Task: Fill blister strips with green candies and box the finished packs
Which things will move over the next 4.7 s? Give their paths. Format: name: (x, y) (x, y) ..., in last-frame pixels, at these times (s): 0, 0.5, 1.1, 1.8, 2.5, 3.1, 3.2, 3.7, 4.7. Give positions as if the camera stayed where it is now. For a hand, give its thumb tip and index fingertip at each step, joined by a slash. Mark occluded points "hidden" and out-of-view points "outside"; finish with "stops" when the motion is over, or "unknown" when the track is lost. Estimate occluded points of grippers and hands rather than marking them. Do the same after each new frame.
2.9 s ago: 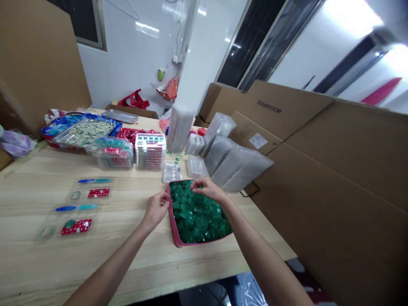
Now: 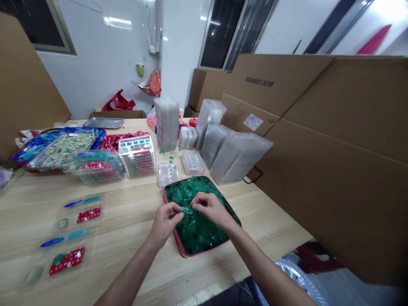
green wrapped candy: (184, 210) (178, 212) (176, 209) (169, 214) (165, 227) (171, 224) (169, 228) (163, 230) (143, 243)
green wrapped candy: hidden hidden (181, 218) (177, 220) (171, 234) (173, 237) (175, 238) (172, 240) (178, 231)
left hand: (187, 215)/(185, 214) (182, 213)/(176, 213) (179, 215)/(172, 210) (171, 217)/(164, 215) (165, 230)/(161, 225) (175, 225)/(171, 219) (174, 225)/(167, 222) (165, 228)/(162, 221) (152, 245)/(147, 246)
right hand: (194, 205)/(193, 208) (195, 201)/(193, 205) (183, 219)/(186, 218) (184, 217)/(182, 221) (176, 216)/(172, 215) (175, 219)/(176, 221) (171, 228)/(172, 224) (169, 230)/(163, 231) (172, 224)/(171, 228)

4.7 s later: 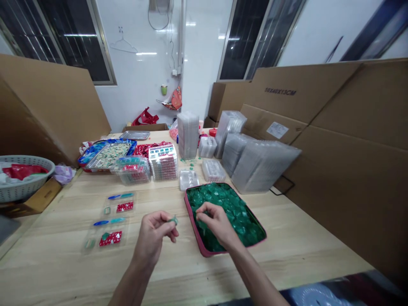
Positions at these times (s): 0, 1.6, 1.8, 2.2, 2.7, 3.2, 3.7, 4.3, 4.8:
green wrapped candy: (173, 220) hidden hidden (157, 242) (170, 228) (170, 240) (173, 248) (168, 253) (159, 244)
green wrapped candy: (200, 220) hidden hidden hidden (184, 242) (187, 241) (190, 240) (182, 243) (191, 240)
left hand: (180, 222)/(176, 223) (164, 228)/(166, 226) (135, 194)/(139, 194) (173, 236)/(169, 239) (171, 227)/(171, 232) (180, 247)/(175, 250) (179, 238)/(178, 243) (177, 237)/(177, 238) (165, 239)/(163, 234)

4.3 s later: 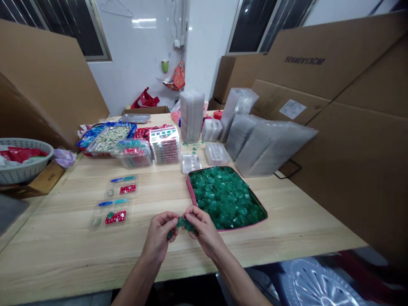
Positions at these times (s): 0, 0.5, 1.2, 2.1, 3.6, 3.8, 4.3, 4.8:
green wrapped candy: (171, 233) (163, 224) (169, 212) (168, 207) hidden (177, 210) (163, 208) (163, 208)
green wrapped candy: (185, 224) (195, 221) (184, 230) (190, 202) hidden (176, 200) stops
left hand: (180, 218)/(180, 219) (168, 220)/(166, 215) (170, 212)/(170, 208) (170, 210)/(171, 200) (153, 191)/(155, 190) (176, 209)/(173, 209) (183, 200)/(180, 198) (153, 189)/(153, 191)
right hand: (184, 213)/(186, 218) (191, 213)/(192, 215) (167, 218)/(171, 222) (194, 188)/(190, 190) unknown

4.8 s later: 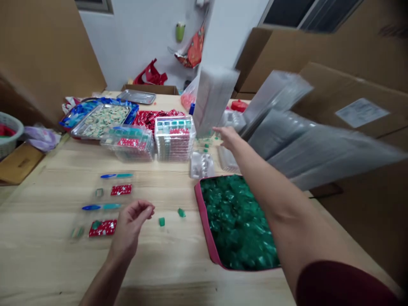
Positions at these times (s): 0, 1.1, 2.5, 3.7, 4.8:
left hand: (152, 208)/(151, 208) (161, 260)/(166, 269) (209, 251)/(204, 239) (217, 227)/(217, 227) (223, 223)/(229, 215)
right hand: (210, 128)/(214, 127) (191, 218)/(189, 222) (204, 241)/(201, 243) (248, 194)/(249, 196) (275, 256)/(271, 251)

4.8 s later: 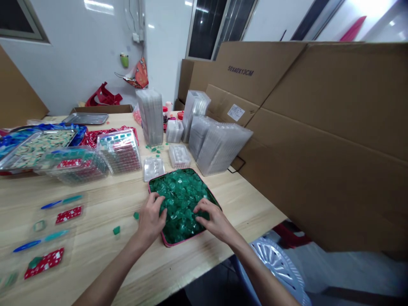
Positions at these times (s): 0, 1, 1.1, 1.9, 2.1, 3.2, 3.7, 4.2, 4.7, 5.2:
green wrapped candy: hidden hidden hidden (172, 208) (170, 204) (161, 232) hidden hidden hidden hidden
left hand: (163, 207)/(166, 200) (181, 213)/(183, 213) (179, 212)/(182, 211) (175, 210)/(171, 205) (172, 208)/(168, 205) (173, 231)/(169, 230) (171, 205)/(177, 196) (171, 224)/(175, 230) (173, 227)/(175, 232) (169, 221)/(173, 227)
right hand: (199, 218)/(195, 215) (192, 208)/(192, 212) (192, 206)/(192, 210) (188, 197)/(186, 203) (187, 195)/(188, 199) (189, 214)/(189, 221) (194, 225)/(193, 230) (193, 216)/(188, 218) (188, 216)/(183, 222) (181, 219)/(176, 225)

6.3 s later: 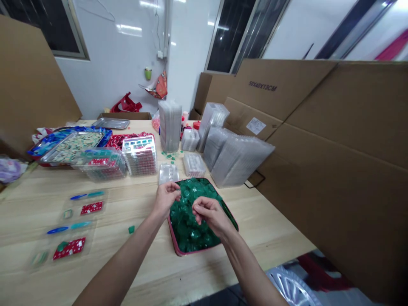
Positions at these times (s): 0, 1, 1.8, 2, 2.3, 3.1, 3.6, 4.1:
green wrapped candy: hidden (188, 200) (186, 209) (186, 209) (185, 210) hidden hidden hidden
left hand: (182, 192)/(181, 189) (195, 204)/(192, 195) (192, 215)/(190, 207) (192, 214)/(189, 208) (191, 214)/(187, 206) (179, 202)/(184, 195) (130, 233)/(133, 220) (169, 221)/(165, 218)
right hand: (193, 204)/(194, 208) (194, 198)/(192, 201) (191, 206)/(191, 209) (195, 204)/(193, 209) (196, 202)/(197, 208) (200, 228)/(192, 235) (193, 220)/(190, 225) (199, 233)/(196, 242)

